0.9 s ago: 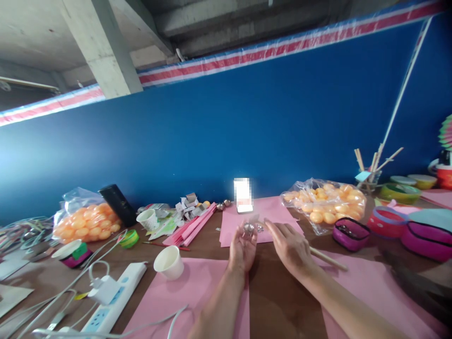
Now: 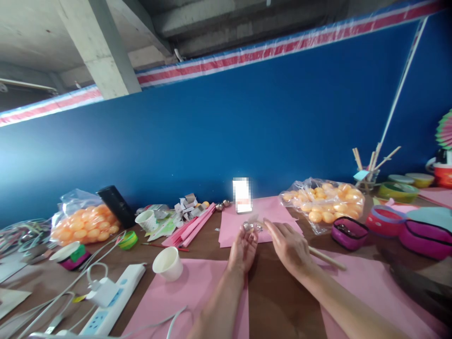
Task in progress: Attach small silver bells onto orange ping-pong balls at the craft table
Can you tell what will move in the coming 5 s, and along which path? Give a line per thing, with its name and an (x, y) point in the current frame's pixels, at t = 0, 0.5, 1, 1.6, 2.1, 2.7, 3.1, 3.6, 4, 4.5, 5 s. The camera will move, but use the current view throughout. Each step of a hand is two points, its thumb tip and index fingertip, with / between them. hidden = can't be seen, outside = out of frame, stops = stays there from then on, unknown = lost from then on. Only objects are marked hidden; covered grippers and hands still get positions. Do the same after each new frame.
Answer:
small hammer with light wooden handle: (299, 244) (299, 244) (299, 244) (299, 244) (298, 244) (298, 244) (298, 243) (299, 243) (299, 243) (318, 238) (330, 244)
left hand: (244, 226)/(247, 224) (242, 226)/(247, 225) (240, 225)/(249, 224) (240, 226)/(249, 226) (239, 226)/(248, 228) (240, 227)/(247, 227) (241, 227)/(246, 228) (242, 228)/(248, 233) (243, 228)/(249, 235) (243, 229)/(249, 225) (243, 230)/(250, 225)
right hand: (274, 231)/(265, 220) (273, 231)/(265, 220) (273, 231)/(264, 221) (273, 232)/(264, 221) (272, 233)/(263, 222) (271, 234)/(262, 223) (273, 232)/(264, 221) (274, 232)/(264, 219) (274, 232)/(264, 220) (287, 222)/(280, 212) (286, 225)/(279, 219)

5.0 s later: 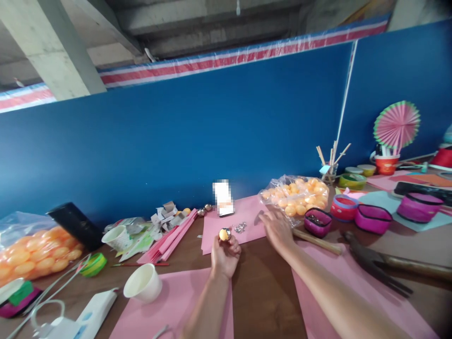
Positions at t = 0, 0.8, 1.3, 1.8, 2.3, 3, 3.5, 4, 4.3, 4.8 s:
orange ball with silver bells: (225, 234) (225, 234) (226, 234) (228, 233) (233, 231) (237, 230) stops
left hand: (225, 233)/(231, 228) (226, 233)/(231, 228) (226, 233)/(232, 230) (226, 232)/(232, 230) (230, 231)/(231, 225) (235, 233)/(231, 223) (237, 233)/(234, 221) stops
right hand: (265, 222)/(259, 218) (251, 234)/(246, 233) (250, 233)/(244, 234) (251, 232)/(252, 236) (253, 230)/(247, 230) (249, 229)/(249, 228) (250, 230)/(248, 230) (249, 231)/(245, 233) stops

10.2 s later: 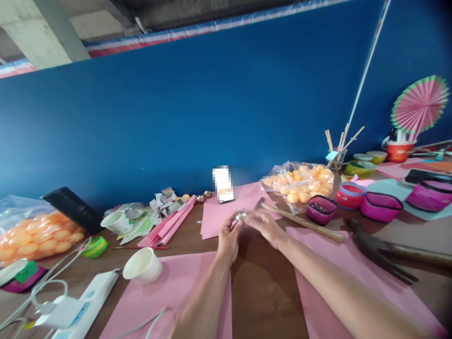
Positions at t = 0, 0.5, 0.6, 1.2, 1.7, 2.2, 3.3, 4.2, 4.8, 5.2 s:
orange ball with silver bells: (240, 218) (241, 217) (241, 217) (241, 217) (239, 218) (239, 218) (227, 228) (240, 222) stops
small hammer with light wooden handle: (301, 221) (301, 221) (301, 221) (301, 221) (301, 221) (301, 221) (301, 221) (280, 230) (279, 236) (277, 244)
right hand: (247, 219)/(243, 221) (248, 220)/(246, 222) (248, 220)/(247, 221) (249, 221)/(246, 215) (248, 218)/(245, 214) (247, 219)/(245, 214) (231, 232)/(223, 227) (292, 237)/(279, 222) (288, 243)/(272, 227) (286, 245)/(270, 230)

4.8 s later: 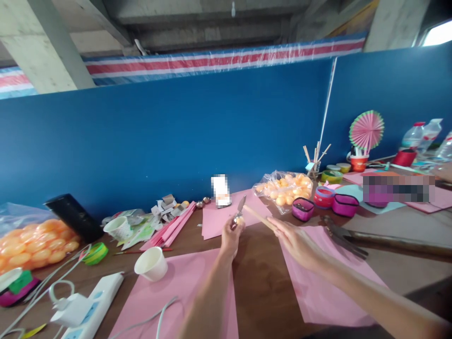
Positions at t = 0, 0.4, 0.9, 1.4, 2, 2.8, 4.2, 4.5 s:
small hammer with light wooden handle: (270, 226) (269, 233) (271, 228) (268, 231) (267, 231) (269, 229) (294, 223) (295, 224)
left hand: (243, 222)/(239, 214) (243, 223)/(236, 213) (241, 221)/(237, 213) (236, 219)/(234, 212) (234, 219)/(234, 216) (233, 219)/(233, 215) (228, 218)/(230, 216) (228, 218)/(230, 217)
right hand: (277, 231)/(265, 220) (276, 233)/(263, 223) (276, 232)/(268, 221) (274, 233)/(266, 223) (274, 235)/(266, 224) (274, 236)/(266, 223) (294, 224)/(281, 214) (296, 225)/(283, 217)

